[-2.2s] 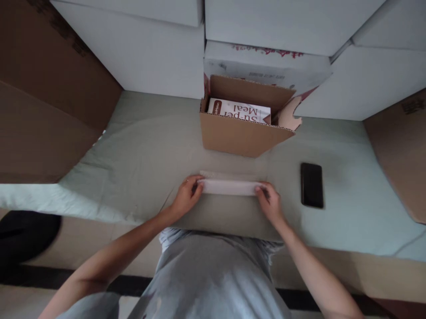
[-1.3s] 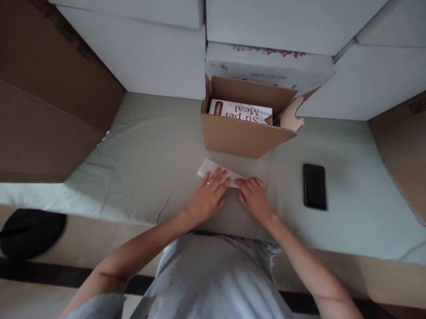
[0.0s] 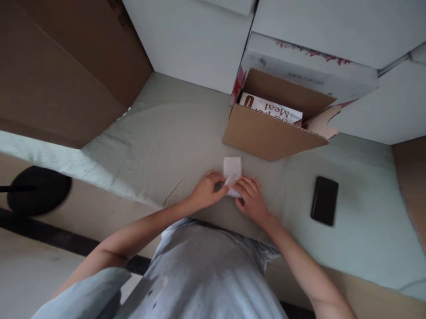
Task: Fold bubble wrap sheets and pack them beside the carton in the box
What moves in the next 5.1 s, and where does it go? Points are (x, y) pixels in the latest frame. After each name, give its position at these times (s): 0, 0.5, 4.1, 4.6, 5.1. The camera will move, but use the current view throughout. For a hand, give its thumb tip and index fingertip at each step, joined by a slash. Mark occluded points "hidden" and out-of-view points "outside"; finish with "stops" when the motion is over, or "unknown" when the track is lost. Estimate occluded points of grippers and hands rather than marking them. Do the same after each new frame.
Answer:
bubble wrap sheet: (232, 175) (232, 175) (292, 134) stops
open brown cardboard box: (274, 122) (274, 122) (260, 125) (265, 172) (258, 137)
left hand: (229, 187)/(226, 186) (228, 176)/(228, 167) (223, 142)/(225, 115) (222, 177)/(230, 172) (230, 159)/(228, 127)
right hand: (238, 197)/(230, 186) (240, 188)/(239, 174) (284, 164)/(294, 146) unknown

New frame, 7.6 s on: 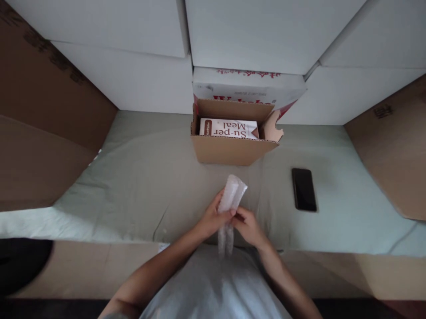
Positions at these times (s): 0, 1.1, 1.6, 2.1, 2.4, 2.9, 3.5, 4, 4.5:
bubble wrap sheet: (230, 204) (225, 201) (226, 199) (224, 201) (226, 202) (227, 197) stops
right hand: (227, 216)/(224, 214) (247, 207)/(243, 199) (223, 215)/(224, 195) (226, 195)/(230, 178) (238, 220)/(234, 203) (249, 227)/(241, 218) (249, 215)/(246, 204) (247, 210)/(242, 203) (245, 220)/(241, 204)

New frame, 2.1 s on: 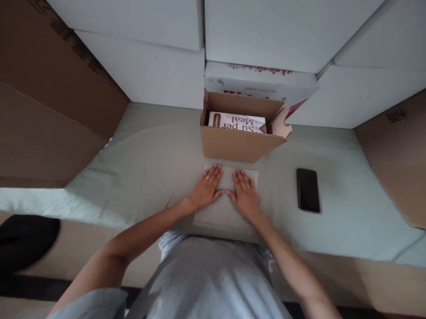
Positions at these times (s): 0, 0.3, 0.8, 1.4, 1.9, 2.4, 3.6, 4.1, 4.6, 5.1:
bubble wrap sheet: (227, 195) (229, 196) (231, 190) (229, 190) (230, 190) (230, 190) (231, 185) (228, 184) (229, 184) (233, 192)
left hand: (224, 189)/(223, 171) (199, 216)/(215, 210) (209, 209)/(215, 206) (209, 198)/(211, 193) (208, 195)/(209, 186) (205, 212)/(213, 196) (208, 181)/(207, 180) (206, 181)/(205, 178) (226, 199)/(227, 180) (222, 199)/(223, 194)
right hand: (230, 189)/(235, 173) (240, 213)/(237, 197) (251, 221)/(244, 212) (252, 209)/(249, 199) (250, 205)/(245, 198) (248, 215)/(245, 199) (254, 184)/(258, 173) (234, 200)/(234, 183) (239, 197)/(235, 182) (248, 175)/(248, 171)

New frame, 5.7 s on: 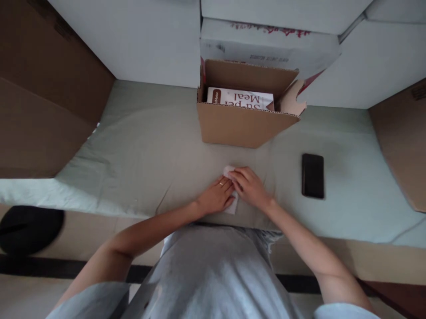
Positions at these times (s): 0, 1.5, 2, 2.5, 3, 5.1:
bubble wrap sheet: (230, 188) (229, 191) (236, 200) (351, 71) (287, 101) (287, 150)
open brown cardboard box: (244, 108) (244, 108) (244, 108) (244, 108) (244, 108) (248, 154)
left hand: (235, 200)/(236, 187) (219, 208)/(225, 201) (228, 203)/(229, 190) (254, 125)/(268, 108) (271, 127)/(248, 116) unknown
right hand: (234, 180)/(227, 174) (237, 205)/(228, 200) (239, 205)/(240, 186) (347, 85)/(376, 58) (297, 93)/(300, 76) (254, 177)/(248, 172)

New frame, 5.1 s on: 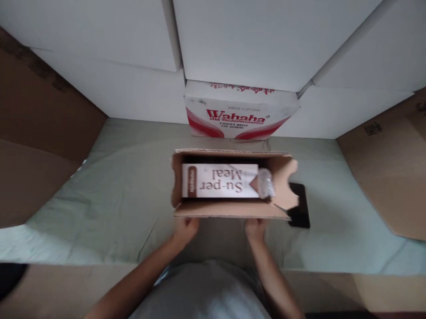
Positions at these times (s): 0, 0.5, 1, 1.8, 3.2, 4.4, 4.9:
bubble wrap sheet: (266, 183) (266, 183) (266, 183) hidden (220, 209) (217, 212) (215, 213)
open brown cardboard box: (231, 185) (197, 177) (222, 156) stops
right hand: (237, 211)/(232, 204) (232, 206)/(233, 190) (253, 185)/(254, 167) (249, 149)/(248, 145) (226, 221)/(223, 216) (225, 233)/(223, 214) (230, 226)/(226, 209)

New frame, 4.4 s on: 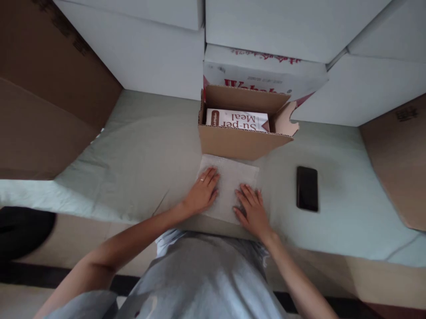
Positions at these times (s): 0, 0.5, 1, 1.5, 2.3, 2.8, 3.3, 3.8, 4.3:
left hand: (219, 190)/(224, 176) (199, 201)/(214, 193) (202, 205)/(210, 200) (202, 192)/(205, 182) (203, 194)/(208, 187) (202, 194)/(208, 188) (203, 184)/(199, 190) (202, 179)/(199, 165) (228, 199)/(226, 177)
right hand: (235, 206)/(234, 189) (240, 201)/(238, 185) (246, 215)/(240, 205) (251, 199)/(249, 197) (250, 197)/(247, 194) (246, 204)/(243, 192) (253, 190)/(258, 179) (249, 183)/(256, 171) (237, 193)/(242, 176)

